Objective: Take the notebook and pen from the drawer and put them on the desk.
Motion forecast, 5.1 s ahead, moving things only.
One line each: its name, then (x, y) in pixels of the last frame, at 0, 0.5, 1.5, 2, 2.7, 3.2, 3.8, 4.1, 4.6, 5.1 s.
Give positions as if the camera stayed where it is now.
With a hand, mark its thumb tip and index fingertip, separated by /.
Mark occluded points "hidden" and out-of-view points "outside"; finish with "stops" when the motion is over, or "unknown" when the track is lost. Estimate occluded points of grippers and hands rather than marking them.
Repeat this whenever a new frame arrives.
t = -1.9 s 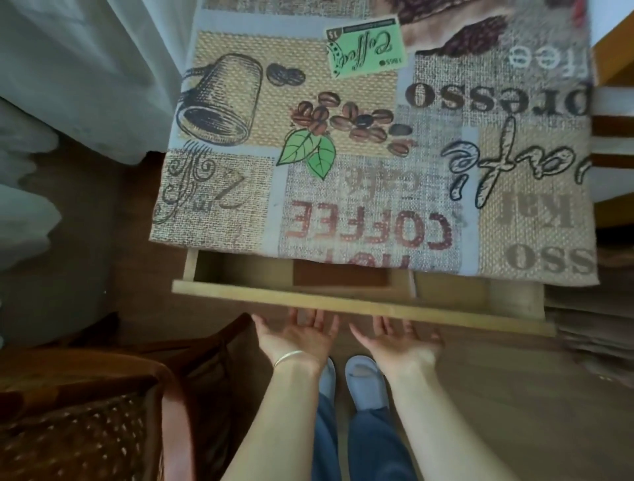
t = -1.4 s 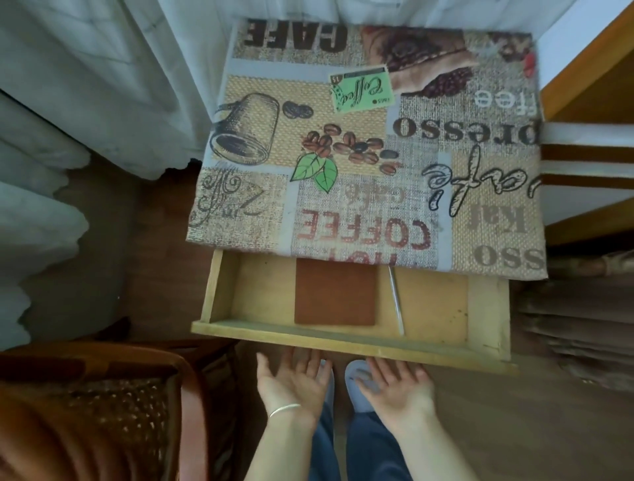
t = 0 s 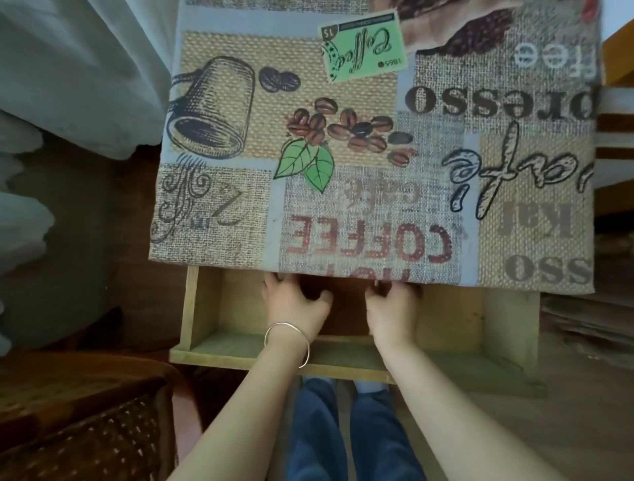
light wooden drawer: (355, 335) (355, 335) (355, 335) (355, 335) (355, 335) (355, 335) (383, 331) (386, 291) hidden hidden
brown notebook: (344, 303) (344, 305) outside hidden (430, 162) stops
silver pen: hidden (364, 304) (559, 467) hidden (479, 151) (472, 186) (472, 186) (472, 186) (472, 186) (476, 154)
left hand: (326, 291)/(298, 266) (328, 289)/(296, 253) outside/(455, 442) unknown
right hand: (365, 284)/(368, 295) (356, 288)/(359, 294) outside/(511, 445) unknown

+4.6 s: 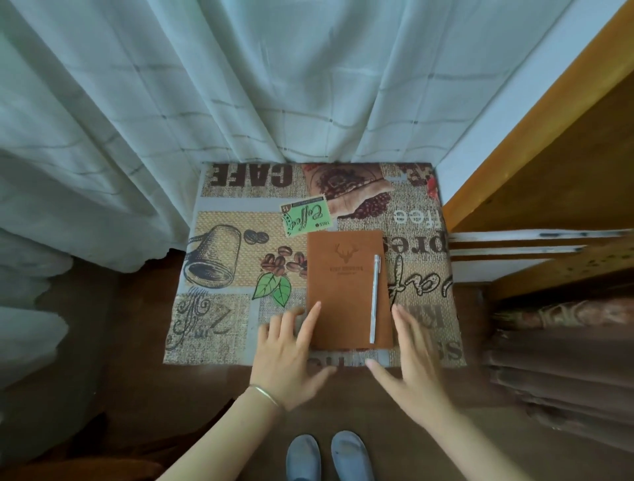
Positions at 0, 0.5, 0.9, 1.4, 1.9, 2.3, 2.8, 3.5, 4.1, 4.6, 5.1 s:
brown notebook: (348, 289) (349, 286) (353, 292) (411, 329) outside hidden hidden hidden hidden hidden hidden
silver pen: (374, 299) (375, 278) (374, 294) (445, 338) outside hidden hidden hidden hidden hidden hidden
left hand: (334, 368)/(314, 303) (356, 320)/(339, 280) (350, 306)/(345, 282) (414, 346)/(394, 297) unknown
right hand: (366, 358)/(391, 305) (358, 304)/(365, 278) (368, 316)/(367, 287) (428, 368)/(434, 325) unknown

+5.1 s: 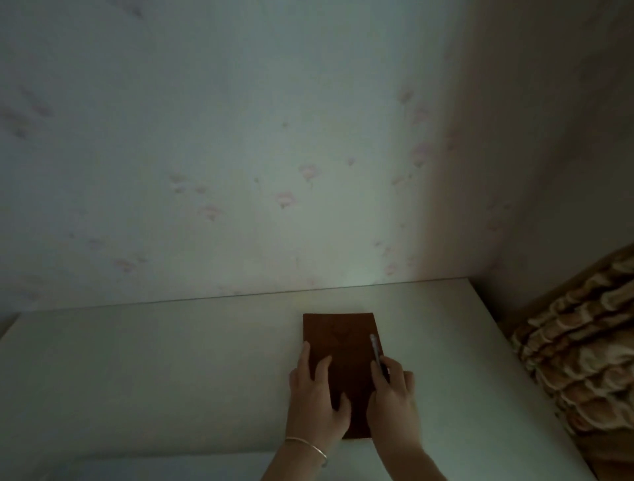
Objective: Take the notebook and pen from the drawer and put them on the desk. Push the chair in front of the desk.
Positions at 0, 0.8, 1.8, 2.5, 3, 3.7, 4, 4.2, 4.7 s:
silver pen: (378, 357) (416, 369) hidden hidden hidden hidden hidden hidden hidden
left hand: (349, 386)/(332, 346) (411, 440)/(356, 366) outside/(299, 438) unknown
right hand: (378, 412)/(373, 375) (418, 414)/(411, 377) (366, 456)/(356, 405) unknown

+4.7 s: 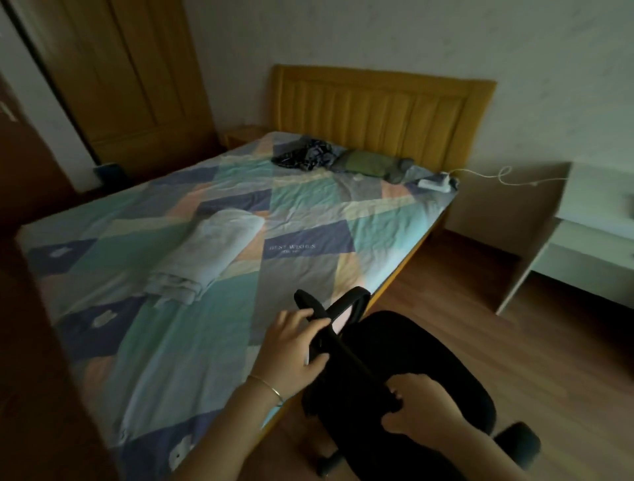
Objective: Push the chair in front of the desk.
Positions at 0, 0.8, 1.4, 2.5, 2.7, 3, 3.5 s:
black office chair: (386, 387) (442, 445) (470, 432) (631, 385) outside outside outside
left hand: (326, 352)/(326, 320) outside outside/(522, 474) outside outside outside outside
right hand: (386, 419)/(386, 402) outside outside outside outside outside outside

